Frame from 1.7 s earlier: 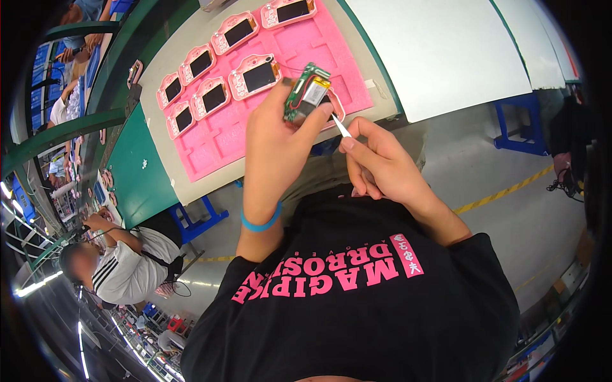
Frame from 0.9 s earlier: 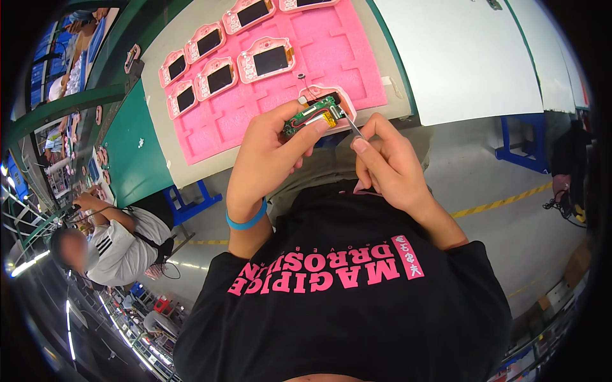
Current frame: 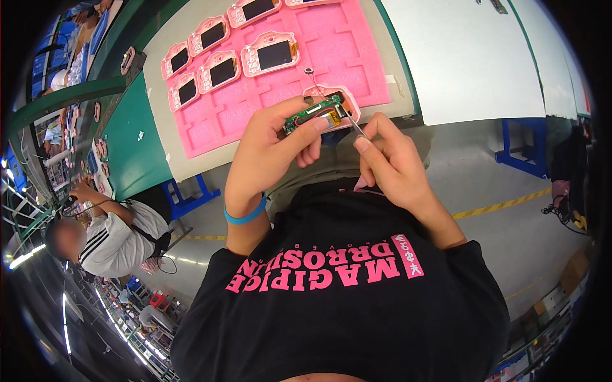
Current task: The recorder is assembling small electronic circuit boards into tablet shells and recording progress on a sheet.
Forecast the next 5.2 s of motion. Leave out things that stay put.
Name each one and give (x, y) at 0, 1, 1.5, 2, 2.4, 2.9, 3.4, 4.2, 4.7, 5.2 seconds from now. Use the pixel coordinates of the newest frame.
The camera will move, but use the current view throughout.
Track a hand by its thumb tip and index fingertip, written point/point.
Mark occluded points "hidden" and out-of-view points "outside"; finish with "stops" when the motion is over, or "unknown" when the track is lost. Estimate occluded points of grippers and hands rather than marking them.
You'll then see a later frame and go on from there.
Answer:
metal tweezers: (357, 128) (359, 129) (362, 133) (359, 133) (358, 128) (359, 131) (364, 131) (386, 114) (350, 98) (365, 103)
green circuit board with battery: (317, 114) (317, 111) (317, 110) (319, 122) (316, 117) (314, 118) (319, 120) (329, 101) (311, 101) (292, 106)
pink tablet shell with screen: (335, 104) (335, 104) (335, 104) (335, 104) (335, 104) (335, 104) (335, 104) (343, 87) (326, 100) (313, 101)
left hand: (320, 124)/(329, 119) (343, 117)/(327, 90) (342, 113)/(319, 82) (328, 126)/(334, 112) (331, 125)/(338, 110) (329, 125)/(336, 113) (334, 125)/(336, 116) (342, 99)/(346, 84) (321, 111)/(300, 69) (341, 129)/(310, 76)
right hand: (359, 145)/(366, 147) (360, 147)/(365, 150) (365, 151)/(369, 154) (361, 152)/(367, 154) (363, 148)/(370, 147) (364, 150)/(370, 150) (371, 151)/(376, 151) (387, 140)/(384, 134) (363, 99)/(343, 80) (372, 104)/(353, 85)

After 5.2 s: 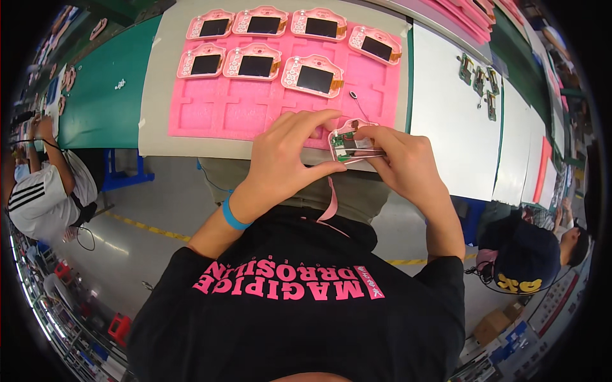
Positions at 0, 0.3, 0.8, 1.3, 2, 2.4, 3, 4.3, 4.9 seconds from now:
metal tweezers: (365, 153) (368, 135) (381, 163) (473, 123) (461, 100) (374, 207) (364, 155) (334, 133) (332, 133)
green circuit board with battery: (352, 144) (348, 138) outside outside stops
pink tablet shell with screen: (354, 143) (352, 138) outside outside stops
green circuit board with battery: (466, 69) (466, 69) (466, 69) (466, 69) (452, 85) (364, 164) (306, 76) (310, 74) (305, 109)
left hand: (337, 167)/(338, 114) (338, 162)/(342, 118) (226, 26)/outside (284, 74)/(294, 51) (333, 182)/(346, 166) (357, 142)/(373, 149) (317, 78)/(311, 92) (321, 89)/(314, 78) (312, 119)/(321, 107)
right hand: (369, 155)/(364, 136) (367, 155)/(365, 136) (375, 164)/(373, 150) (464, 123)/(467, 115) (453, 102)/(457, 94) (362, 189)/(373, 173) (365, 166)/(353, 161) (331, 125)/(323, 138) (336, 148)/(327, 155)

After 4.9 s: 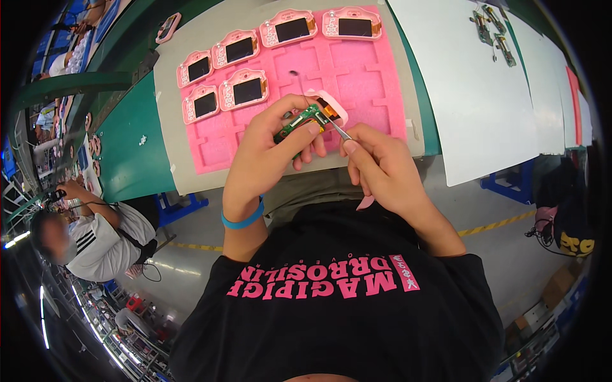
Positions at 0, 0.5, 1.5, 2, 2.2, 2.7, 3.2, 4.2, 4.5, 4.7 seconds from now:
metal tweezers: (342, 134) (347, 133) (352, 126) (351, 99) (353, 103) (396, 98) (423, 127) (516, 96) (456, 149) (375, 206)
pink tablet shell with screen: (325, 109) (325, 109) (337, 109) (318, 107) (316, 110) (284, 117) outside (201, 8) stops
green circuit board with battery: (301, 123) (305, 122) (325, 126) (318, 108) (317, 111) (286, 118) outside (201, 7) stops
green circuit board with battery: (505, 51) (505, 51) (505, 51) (505, 51) (505, 51) (505, 51) (505, 51) (506, 81) (420, 131) (336, 150)
left hand: (315, 128)/(321, 112) (323, 127)/(331, 121) (342, 83)/(349, 119) (330, 123)/(323, 80) (333, 125)/(323, 82) (319, 132)/(299, 90) outside (356, 174)/(361, 161) (405, 185)/(414, 144) (349, 150)/(370, 137)
right hand: (350, 147)/(343, 156) (356, 147)/(347, 149) (362, 128)/(349, 107) (361, 115)/(355, 97) (361, 119)/(357, 103) (366, 113)/(377, 92) (406, 134)/(409, 127) (507, 99)/(510, 89) (418, 165)/(433, 133) (348, 206)/(354, 175)

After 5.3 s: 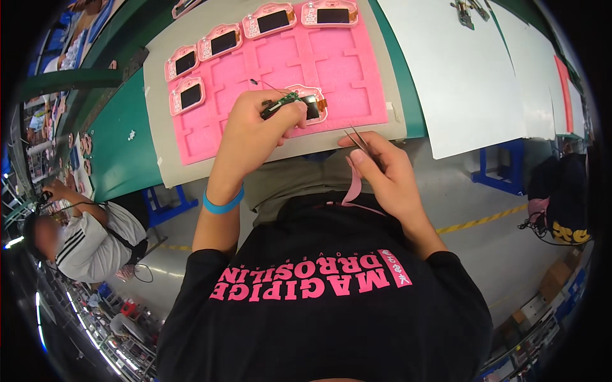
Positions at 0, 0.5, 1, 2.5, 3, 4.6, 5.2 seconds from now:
metal tweezers: (361, 144) (339, 139) (334, 143) (328, 134) (325, 135) (323, 111) (373, 111)
pink tablet shell with screen: (304, 106) (304, 106) (304, 106) (304, 106) (304, 106) (307, 104) (219, 46)
green circuit board with battery: (280, 105) (296, 89) (290, 88) (289, 118) (286, 119) (298, 108) (217, 47)
left hand: (298, 108)/(298, 126) (314, 100)/(310, 90) (310, 101)/(307, 86) (297, 124)/(301, 118) (297, 125)/(301, 119) (291, 126)/(291, 80) (221, 71)/(204, 41)
right hand: (353, 155)/(342, 143) (342, 142)/(330, 150) (331, 135)/(324, 146) (332, 150)/(336, 150) (332, 152)/(336, 152) (327, 116)/(321, 100) (364, 118)/(373, 108)

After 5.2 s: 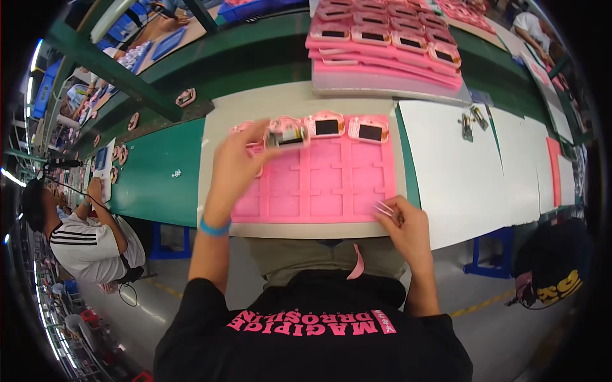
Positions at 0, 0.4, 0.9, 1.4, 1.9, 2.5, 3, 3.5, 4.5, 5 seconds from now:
metal tweezers: (385, 209) (439, 203) (466, 123) hidden hidden (404, 269) (458, 251) (428, 242) (334, 215) (333, 214)
pink tablet shell with screen: (285, 136) (240, 95) stops
pink tablet shell with screen: (243, 164) (243, 164) (250, 176) (312, 191) stops
green circuit board with battery: (285, 137) (240, 94) stops
green circuit board with battery: (467, 127) (467, 127) (465, 138) (463, 148) (460, 159) (356, 228) (306, 207) (313, 173) (307, 173) (290, 192)
large white sheet: (453, 172) (453, 172) (453, 172) (453, 172) (445, 192) (451, 203) (455, 179) (448, 176) stops
left hand: (277, 154)/(269, 123) (255, 110)/(250, 87) (252, 193)/(253, 188) (336, 210)/(337, 209) (375, 260)/(379, 256) (352, 220)/(367, 218) (307, 197)/(315, 210) (322, 178)/(315, 175) (323, 182)/(319, 173) (305, 199)/(305, 190)
right hand: (378, 214)/(385, 207) (431, 207)/(433, 204) (465, 134)/(473, 123) (476, 157)/(460, 142) (473, 172)/(470, 158) (384, 268)/(392, 254) (447, 248)/(436, 252) (406, 253)/(389, 259) (331, 210)/(326, 222) (330, 218)/(326, 228)

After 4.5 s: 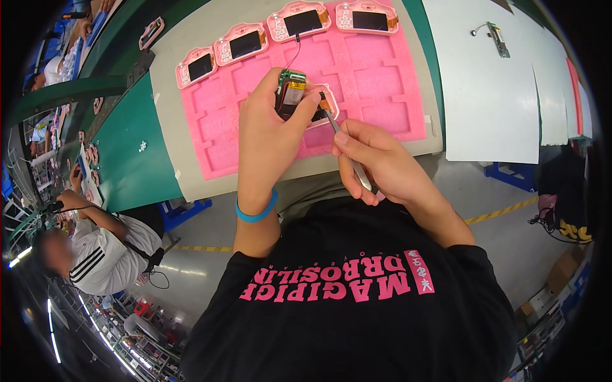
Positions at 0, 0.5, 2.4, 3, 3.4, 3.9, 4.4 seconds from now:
green circuit board with battery: (291, 94) (272, 128) hidden (292, 136) (289, 142) (290, 142) hidden
left hand: (318, 98)/(309, 88) (297, 130)/(295, 117) unknown
right hand: (338, 135)/(334, 153) (339, 147)/(336, 162) (346, 156)/(345, 150) stops

